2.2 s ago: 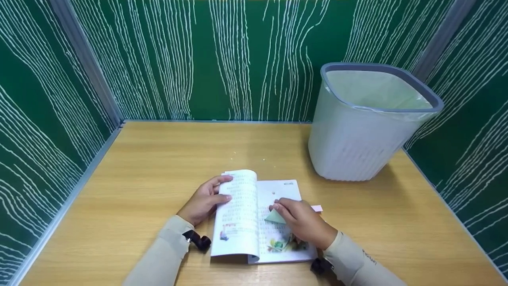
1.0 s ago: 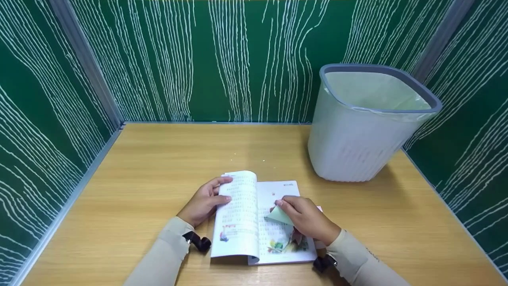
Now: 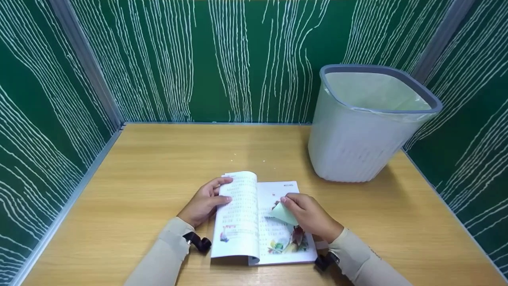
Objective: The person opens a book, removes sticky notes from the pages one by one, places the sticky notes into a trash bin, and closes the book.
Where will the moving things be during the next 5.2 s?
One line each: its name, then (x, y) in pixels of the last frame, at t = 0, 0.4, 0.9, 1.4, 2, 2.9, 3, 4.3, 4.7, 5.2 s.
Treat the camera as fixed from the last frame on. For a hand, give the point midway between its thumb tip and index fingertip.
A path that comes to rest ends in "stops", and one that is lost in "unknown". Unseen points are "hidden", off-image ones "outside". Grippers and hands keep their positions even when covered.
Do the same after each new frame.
green square sticky note: (283, 214) (284, 212) (287, 209) (290, 206) (293, 203) (306, 186) (312, 177) (341, 109) (346, 94) (365, 84)
right hand: (292, 203) (295, 201) (296, 197) (299, 190) (304, 184) (313, 176) (320, 168) (363, 100) (370, 91) (390, 85)

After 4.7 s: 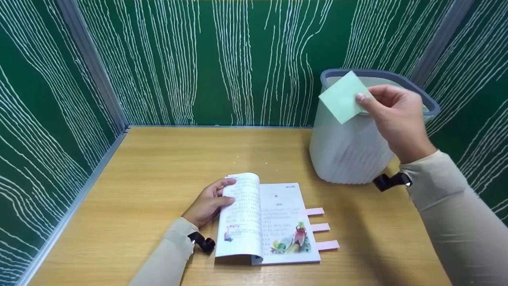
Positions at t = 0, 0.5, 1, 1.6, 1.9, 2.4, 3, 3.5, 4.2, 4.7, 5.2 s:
green square sticky note: (347, 97) (365, 88) (377, 80) (371, 84) (374, 85) hidden hidden hidden hidden hidden hidden
right hand: (369, 94) (389, 89) (393, 90) (390, 94) (392, 94) (391, 95) (398, 94) (379, 116) (343, 151) (334, 165) (325, 180)

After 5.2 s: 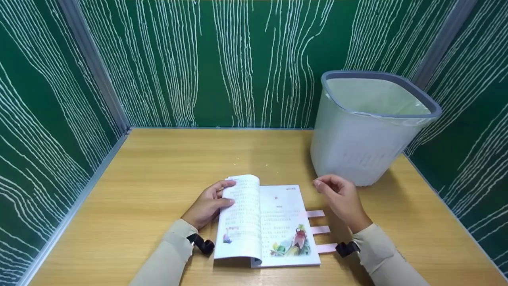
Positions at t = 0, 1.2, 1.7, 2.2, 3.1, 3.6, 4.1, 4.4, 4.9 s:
right hand: (325, 182) (316, 203) (315, 204) (315, 206) (314, 216) (315, 220) (318, 218) (321, 214) (320, 206)

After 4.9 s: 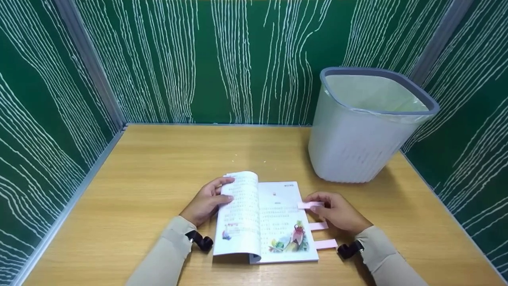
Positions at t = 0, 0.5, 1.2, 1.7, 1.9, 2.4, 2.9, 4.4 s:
pink sticky tab: (310, 205) (311, 192) (320, 165) (328, 146) (332, 138) (349, 109) (365, 85) hidden
right hand: (317, 202) (322, 190) (338, 163) (350, 144) (355, 137) (374, 111) (389, 90) (408, 89)

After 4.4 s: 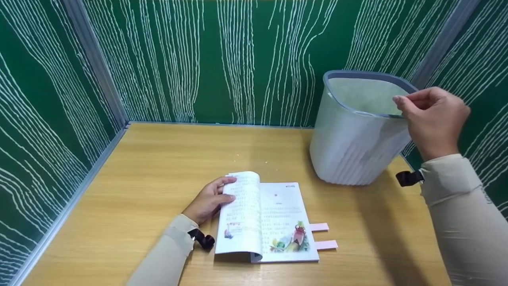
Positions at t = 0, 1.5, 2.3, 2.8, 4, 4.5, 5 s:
right hand: (410, 94) (330, 200) (323, 216) (322, 213) (272, 252) (284, 245) (285, 235)

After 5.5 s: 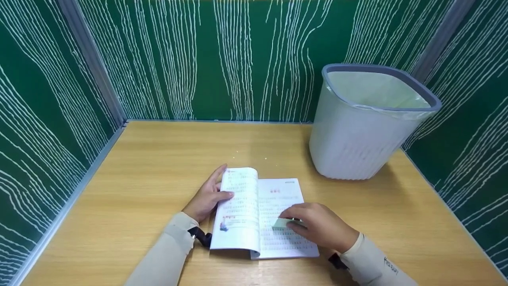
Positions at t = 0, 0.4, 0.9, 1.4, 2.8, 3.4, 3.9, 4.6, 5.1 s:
green square sticky note: (287, 225) (288, 222) (291, 217) (295, 214) (304, 168) (317, 147) (321, 135) (330, 115) (342, 107)
right hand: (293, 221) (298, 218) (304, 213) (308, 209) (326, 171) (337, 154) (342, 142) (353, 126) (363, 118)

